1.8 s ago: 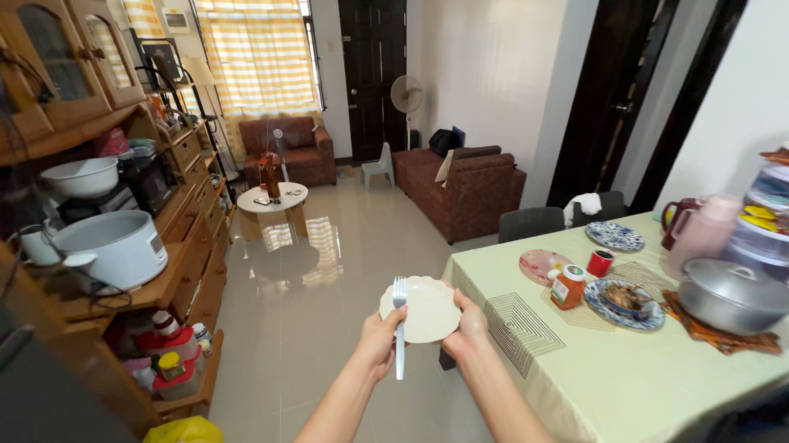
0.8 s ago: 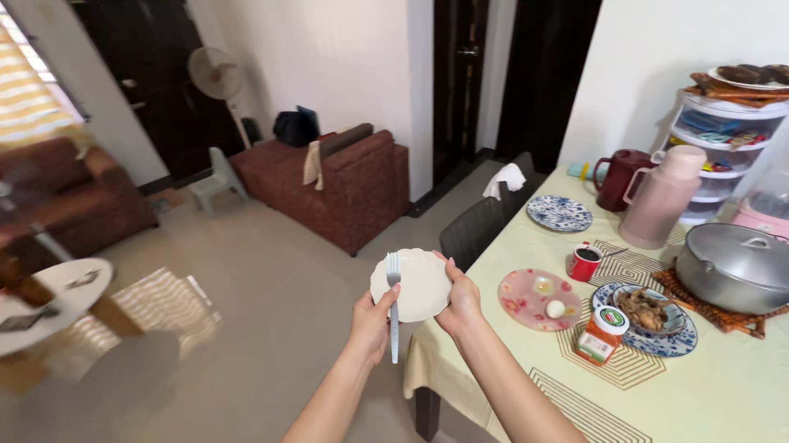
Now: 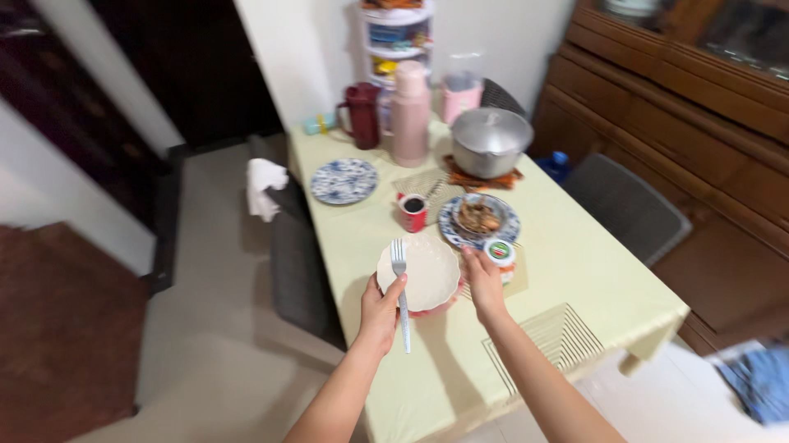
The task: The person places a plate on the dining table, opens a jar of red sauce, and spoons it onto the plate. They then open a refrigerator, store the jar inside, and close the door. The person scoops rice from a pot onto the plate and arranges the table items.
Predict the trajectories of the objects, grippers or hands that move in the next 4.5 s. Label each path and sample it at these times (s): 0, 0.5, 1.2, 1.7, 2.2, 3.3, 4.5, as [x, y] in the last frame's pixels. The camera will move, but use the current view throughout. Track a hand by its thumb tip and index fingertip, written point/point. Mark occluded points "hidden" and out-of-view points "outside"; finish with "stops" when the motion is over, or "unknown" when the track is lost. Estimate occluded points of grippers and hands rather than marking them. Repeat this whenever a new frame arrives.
small white scalloped plate: [419, 271] [466, 251] [501, 277] [490, 271] stops
metal fork: [402, 293] [452, 277] [489, 299] [484, 308] stops
jar of red sauce: [498, 263] [508, 257] [542, 258] [543, 256] [529, 234] [498, 239] [480, 230]
white jar lid with green label: [499, 251] [514, 246] [551, 241] [552, 238] [537, 215] [508, 217] [539, 269]
left hand: [403, 277]/[396, 268] [453, 266]/[445, 258] [492, 289]/[469, 288] [492, 283]/[462, 273] [529, 262]/[509, 206] [479, 245]/[484, 210] [474, 223]/[480, 195]
right hand: [464, 247]/[458, 248] [503, 257]/[520, 231] [536, 253]/[557, 221] [534, 248]/[561, 222] [528, 234]/[539, 186] [490, 215]/[520, 235] [524, 280]/[554, 273]

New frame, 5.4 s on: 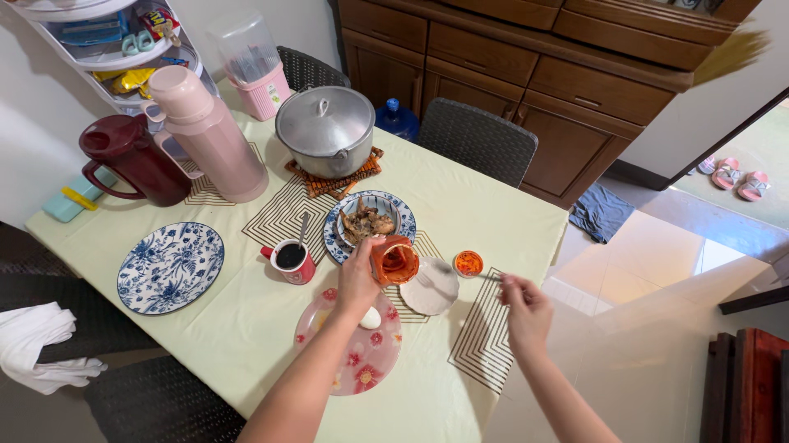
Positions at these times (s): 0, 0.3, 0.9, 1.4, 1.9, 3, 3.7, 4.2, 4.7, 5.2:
metal fork: [483, 276] [478, 273] [412, 271] [413, 263] [413, 263] [411, 273] [415, 273] [421, 274] [443, 267] [463, 275]
left hand: [395, 273]/[381, 240] [391, 274]/[367, 241] [396, 271]/[380, 237] [399, 273]/[382, 239] [395, 279]/[377, 242] [389, 282]/[373, 245] [401, 277]/[384, 240] [406, 270]/[381, 232] [393, 268]/[374, 229] [370, 257]/[377, 233]
right hand: [511, 280]/[502, 279] [567, 266]/[538, 276] [411, 276]/[414, 267] [419, 270]/[411, 265] [420, 272]/[415, 268] [418, 281]/[414, 271] [425, 281]/[414, 273] [445, 286]/[430, 281] [495, 273]/[469, 272] [521, 281]/[493, 280]

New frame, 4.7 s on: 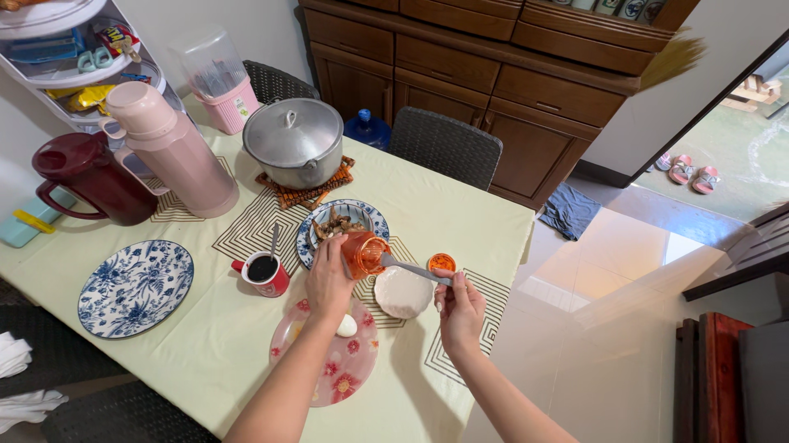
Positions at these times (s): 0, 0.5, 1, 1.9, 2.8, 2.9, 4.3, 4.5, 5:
metal fork: [414, 269] [435, 276] [443, 297] [427, 290] [451, 258] [447, 257] [386, 277] [387, 276] [381, 285]
left hand: [365, 274]/[344, 236] [343, 264]/[348, 240] [337, 267]/[341, 243] [346, 281]/[338, 243] [365, 286]/[336, 253] [363, 283]/[338, 251] [378, 289]/[353, 251] stops
right hand: [462, 273]/[437, 274] [488, 279]/[462, 280] [481, 291]/[462, 296] [451, 291]/[441, 291] [495, 253]/[471, 257] [499, 257]/[471, 261] [398, 279]/[385, 276] [405, 277]/[391, 274] [377, 289]/[374, 275]

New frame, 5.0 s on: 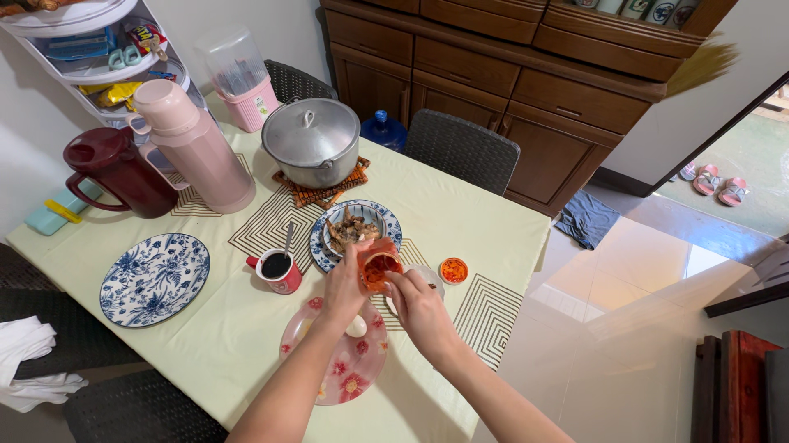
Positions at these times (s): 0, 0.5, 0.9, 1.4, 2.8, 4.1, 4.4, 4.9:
metal fork: [392, 283] [393, 268] [396, 268] [424, 267] [456, 288] [454, 287] [451, 283] [452, 279]
jar of red sauce: [378, 266] [373, 261] [362, 259] [375, 257] [368, 258] [379, 246] [371, 252] [355, 256]
left hand: [391, 282]/[365, 246] [391, 286]/[360, 242] [382, 282]/[348, 240] [380, 286]/[354, 246] [377, 283]/[345, 243] [399, 270]/[365, 239] [392, 275]/[358, 246] [376, 273]/[343, 248]
right hand: [388, 287]/[386, 272] [411, 277]/[399, 270] [432, 273]/[412, 270] [475, 268]/[455, 269] [484, 285]/[472, 288] [481, 272]/[471, 279] [479, 272]/[469, 276] [493, 279]/[476, 279]

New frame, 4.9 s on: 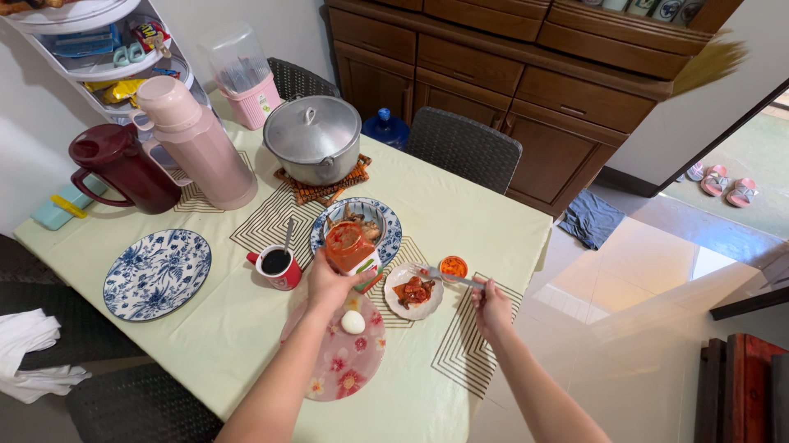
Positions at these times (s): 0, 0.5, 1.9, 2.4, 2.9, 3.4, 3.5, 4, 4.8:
jar of red sauce: [353, 255] [352, 253] [413, 255] [401, 290] [459, 305] [701, 366] [755, 382] outside outside
white jar lid with green label: [452, 268] [452, 268] [439, 225] [410, 271] [490, 304] outside outside outside outside
left hand: [374, 271]/[341, 246] [374, 270]/[342, 248] [428, 283]/[398, 245] [403, 318]/[396, 262] [461, 343]/[449, 269] [694, 410]/[684, 329] [749, 434]/[733, 348] outside outside
right hand: [492, 279]/[475, 278] [474, 285]/[476, 289] [447, 218]/[444, 223] [427, 291]/[401, 247] [486, 273]/[510, 278] [767, 373]/[751, 340] outside outside outside

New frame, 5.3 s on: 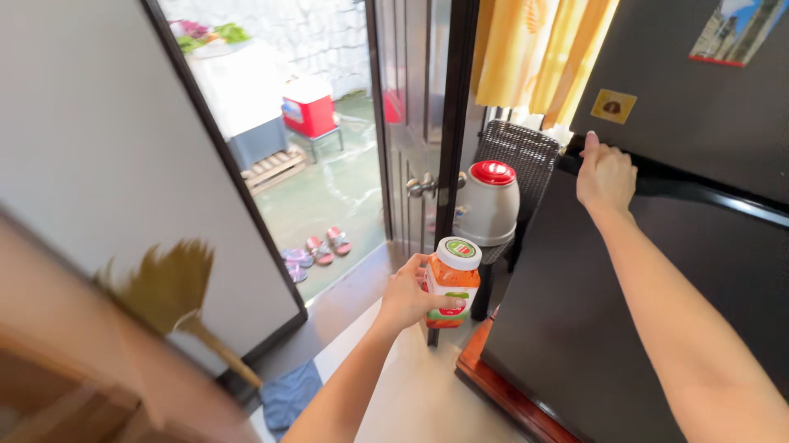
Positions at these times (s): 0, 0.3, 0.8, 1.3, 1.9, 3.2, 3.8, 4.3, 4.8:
jar of red sauce: [450, 287] [451, 229] [438, 197] [455, 240] [547, 378] outside outside outside outside
white jar lid with green label: [459, 252] [464, 201] [452, 180] [470, 222] [571, 362] outside outside outside hidden
dark lower refrigerator door: [623, 314] [623, 288] [598, 290] [602, 370] outside outside stops
left hand: [458, 307]/[434, 265] [453, 241]/[447, 210] [430, 208]/[442, 184] [452, 249]/[473, 221] [538, 388]/[575, 354] outside outside outside outside
right hand: [591, 138]/[582, 163] [604, 118]/[576, 155] [570, 115]/[547, 157] [645, 233]/[608, 265] outside outside outside outside outside

